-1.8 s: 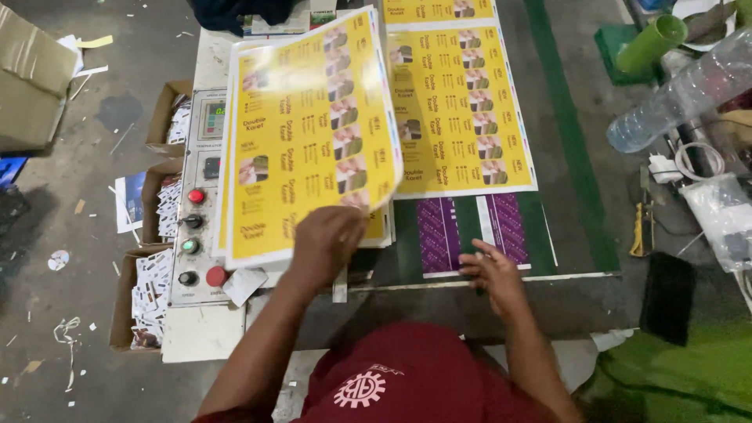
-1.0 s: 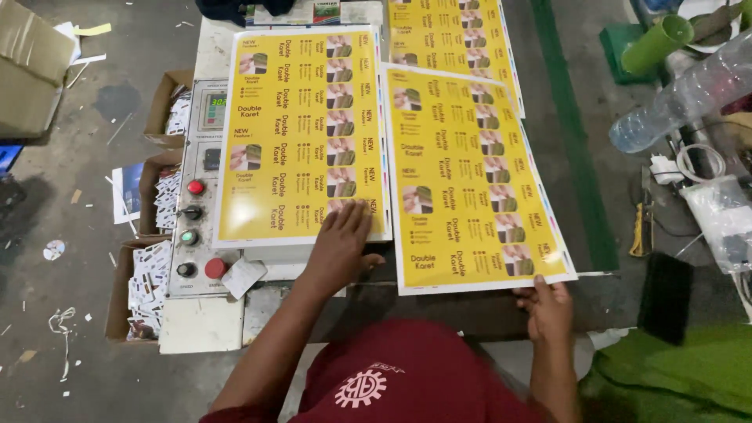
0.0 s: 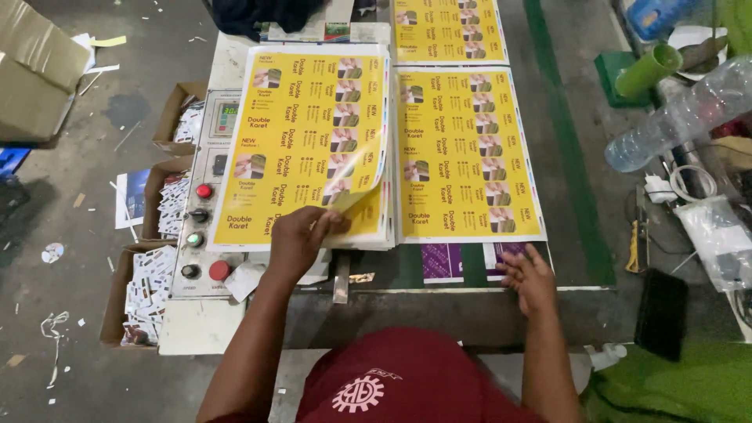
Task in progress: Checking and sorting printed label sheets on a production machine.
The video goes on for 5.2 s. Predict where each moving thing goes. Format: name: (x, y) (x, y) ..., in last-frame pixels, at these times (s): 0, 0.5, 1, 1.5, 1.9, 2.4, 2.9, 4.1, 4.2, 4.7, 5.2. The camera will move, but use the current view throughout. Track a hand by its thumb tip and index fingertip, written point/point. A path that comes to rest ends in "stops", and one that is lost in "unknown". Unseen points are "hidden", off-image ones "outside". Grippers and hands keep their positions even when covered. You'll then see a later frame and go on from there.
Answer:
yellow printed label sheet: (466, 155) (449, 57) (449, 57) (449, 57) (449, 57) (449, 57) (449, 57) hidden hidden hidden hidden
yellow printed label sheet: (305, 146) (374, 159) (438, 189) (483, 219) (467, 173) (456, 37) (456, 37) (456, 37) (456, 37) (456, 37) hidden
yellow printed label sheet: hidden (286, 148) (286, 148) (316, 143) (311, 150) (340, 181) (396, 195) (469, 174) (469, 167) (511, 107) (511, 107)
yellow printed label sheet: hidden hidden hidden hidden hidden (257, 152) (257, 152) (313, 150) (313, 148) (391, 141) (543, 191)
left hand: (335, 214)/(330, 219) (436, 269)/(433, 261) (391, 262)/(391, 240) (347, 243)/(348, 237) (348, 235)/(347, 236) (399, 261)/(398, 259) (421, 272)/(422, 260) (337, 223)/(329, 229) (333, 219)/(324, 223) (408, 241)/(406, 237) (406, 255)/(410, 243)
right hand: (521, 256)/(528, 246) (457, 275)/(446, 265) (525, 283)/(528, 273) (564, 315)/(564, 305) (537, 259)/(538, 251) (470, 279)/(467, 266) (496, 282)/(493, 275) (525, 257)/(528, 250) (523, 254)/(530, 247) (463, 274)/(460, 256) (496, 285)/(494, 274)

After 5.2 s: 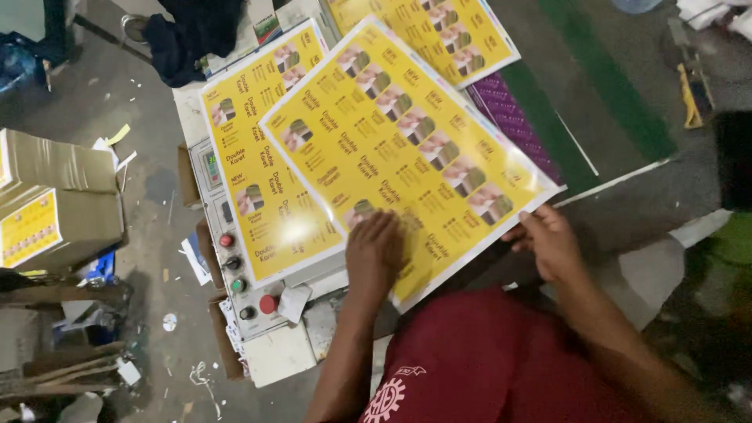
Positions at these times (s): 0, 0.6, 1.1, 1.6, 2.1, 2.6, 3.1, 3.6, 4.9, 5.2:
yellow printed label sheet: (405, 159) (487, 152) (458, 113) outside outside outside outside outside hidden hidden
yellow printed label sheet: (266, 170) (292, 157) (285, 166) (278, 175) (337, 182) (475, 121) (455, 125) outside stops
yellow printed label sheet: hidden hidden hidden hidden hidden (291, 167) (287, 171) (277, 177) (344, 184) (339, 162)
yellow printed label sheet: hidden hidden hidden hidden hidden (246, 232) (246, 232) (246, 232) (273, 163) (262, 170)
left hand: (401, 234)/(401, 221) (346, 251)/(345, 236) (337, 255)/(335, 249) (293, 248)/(289, 250) (434, 254)/(435, 241) (387, 239)/(356, 215) (346, 274)/(336, 250) (352, 262)/(349, 248) (339, 251)/(334, 249) (323, 244)/(319, 247)
right hand: (525, 217)/(520, 206) (590, 220)/(585, 207) (555, 170)/(551, 162) (530, 187)/(529, 170) (458, 248)/(448, 233) (588, 211)/(584, 205) (567, 188)/(562, 185) (522, 179)/(524, 166) (593, 233)/(589, 226) (560, 192)/(559, 186)

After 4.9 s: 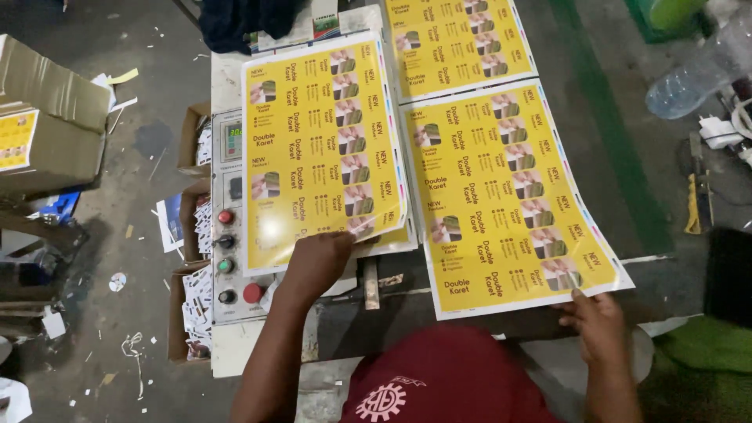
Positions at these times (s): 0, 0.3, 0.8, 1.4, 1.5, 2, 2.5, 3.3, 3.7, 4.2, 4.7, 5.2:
yellow printed label sheet: (503, 197) (500, 176) (516, 101) (516, 101) (516, 101) (516, 101) (516, 101) (516, 101) (516, 101) hidden hidden hidden
yellow printed label sheet: (323, 150) (314, 154) (307, 154) (397, 173) (410, 185) (514, 198) (491, 170) (477, 92) (444, 14) stops
yellow printed label sheet: hidden hidden hidden (273, 169) (273, 169) (317, 157) (310, 158) (327, 177) (317, 179) (404, 166) (506, 170) (477, 120)
yellow printed label sheet: hidden hidden hidden hidden hidden hidden hidden (288, 59) (288, 59) (288, 59) (288, 59) (311, 156)
left hand: (350, 251)/(344, 248) (336, 240)/(331, 243) (306, 231)/(297, 234) (456, 270)/(453, 255) (471, 287)/(465, 260) (363, 263)/(354, 231) (347, 246)/(350, 241) (382, 251)/(379, 246) (386, 261)/(386, 249) (439, 271)/(436, 250) (361, 260)/(353, 234) (341, 246)/(343, 244)
right hand: (578, 293)/(575, 286) (558, 249)/(557, 243) (550, 255)/(553, 240) (466, 270)/(469, 243) (484, 262)/(487, 245) (593, 288)/(590, 278) (571, 235)/(572, 233) (476, 185)/(497, 160) (468, 185)/(477, 160) (506, 256)/(503, 247) (593, 259)/(590, 254) (553, 185)/(556, 179)

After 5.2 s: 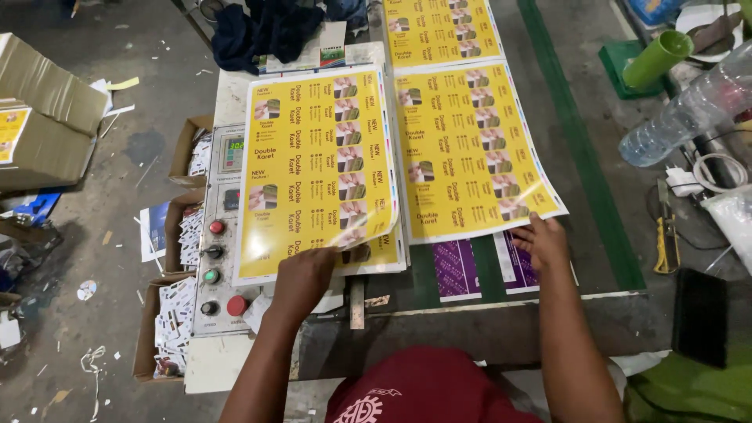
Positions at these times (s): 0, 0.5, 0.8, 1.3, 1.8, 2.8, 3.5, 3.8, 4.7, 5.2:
yellow printed label sheet: (470, 150) (473, 98) (473, 98) (473, 98) (473, 98) (473, 98) hidden hidden hidden hidden
yellow printed label sheet: (315, 170) (304, 162) (351, 174) (478, 192) (486, 190) (455, 76) (455, 76) (455, 76) (455, 76) hidden
yellow printed label sheet: hidden (356, 230) (356, 230) (356, 230) (323, 168) (399, 204) (491, 219) (484, 192) (456, 104) (456, 104)
yellow printed label sheet: hidden hidden hidden hidden hidden (279, 179) (279, 179) (317, 167) (329, 171) (412, 211)
left hand: (334, 260)/(335, 258) (312, 228)/(306, 230) (373, 237)/(370, 239) (388, 270)/(383, 247) (344, 264)/(347, 258) (451, 298)/(446, 279) (354, 269)/(350, 247) (343, 261)/(350, 252) (368, 240)/(367, 238) (406, 269)/(407, 259)
right hand: (536, 216)/(539, 211) (492, 264)/(492, 247) (441, 276)/(436, 253) (526, 280)/(527, 271) (532, 271)/(530, 266) (471, 279)/(471, 268) (564, 307)/(561, 303) (543, 272)/(546, 266) (478, 277)/(476, 260) (502, 287)/(501, 279)

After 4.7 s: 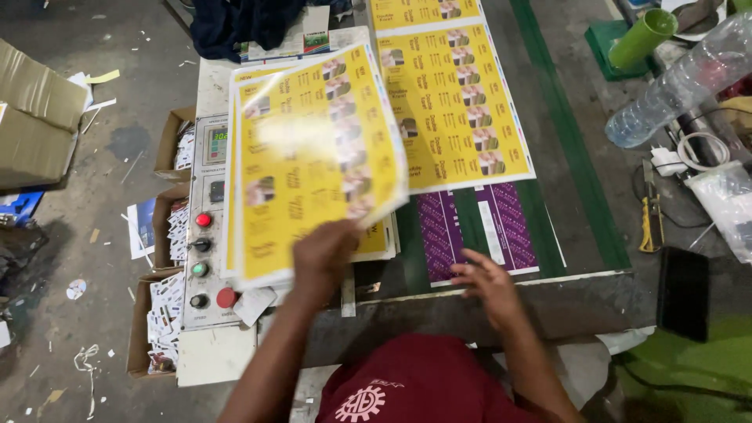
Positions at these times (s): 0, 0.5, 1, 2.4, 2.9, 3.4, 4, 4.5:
yellow printed label sheet: (315, 162) (401, 202) (482, 207) (452, 75) (452, 75) (452, 75) (452, 75) hidden
yellow printed label sheet: hidden (281, 164) (281, 164) (367, 176) (470, 198) (477, 189) (449, 76) (449, 76)
yellow printed label sheet: hidden hidden hidden (255, 180) (255, 180) (311, 158) (305, 156) (395, 190)
left hand: (357, 233)/(356, 230) (396, 261)/(397, 251) (343, 265)/(333, 240) (424, 274)/(422, 265) (365, 276)/(355, 241) (333, 255)/(339, 248) (302, 230)/(303, 229) (443, 294)/(437, 272)
right hand: (468, 267)/(466, 250) (492, 276)/(491, 269) (551, 297)/(547, 291) (440, 277)/(441, 274) (547, 290)/(546, 283) (542, 274)/(543, 269) (512, 254)/(513, 241) (470, 275)/(470, 263)

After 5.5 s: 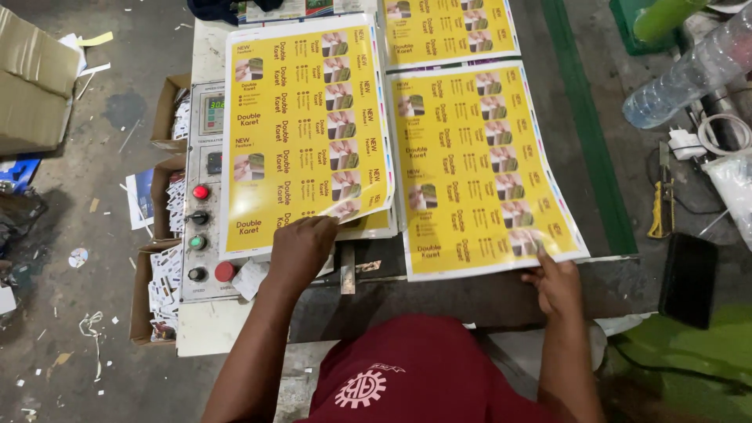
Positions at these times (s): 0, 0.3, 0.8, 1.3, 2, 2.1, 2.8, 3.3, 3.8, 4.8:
yellow printed label sheet: (482, 170) (471, 142) (438, 27) (438, 27) (438, 27) (438, 27) (438, 27) hidden hidden hidden
yellow printed label sheet: (305, 135) (298, 147) (334, 144) (415, 183) (483, 189) (480, 179) (455, 87) stops
yellow printed label sheet: hidden hidden (251, 169) (251, 169) (300, 143) (296, 144) (339, 167) (414, 190) (496, 195) (465, 123)
yellow printed label sheet: hidden hidden (237, 215) (237, 215) (237, 215) (237, 215) (237, 215) (237, 215) (237, 215) (302, 139)
left hand: (334, 230)/(335, 227) (314, 215)/(307, 219) (403, 239)/(406, 233) (396, 252)/(395, 232) (320, 234)/(321, 225) (321, 230)/(321, 223) (407, 255)/(405, 247) (389, 240)/(387, 224) (349, 243)/(343, 222) (347, 232)/(345, 228)
right hand: (542, 250)/(543, 246) (538, 234)/(543, 225) (474, 257)/(472, 237) (517, 259)/(519, 250) (549, 278)/(548, 274) (542, 266)/(542, 261) (480, 264)/(477, 247) (515, 266)/(515, 255) (571, 290)/(570, 277) (515, 244)/(516, 234)

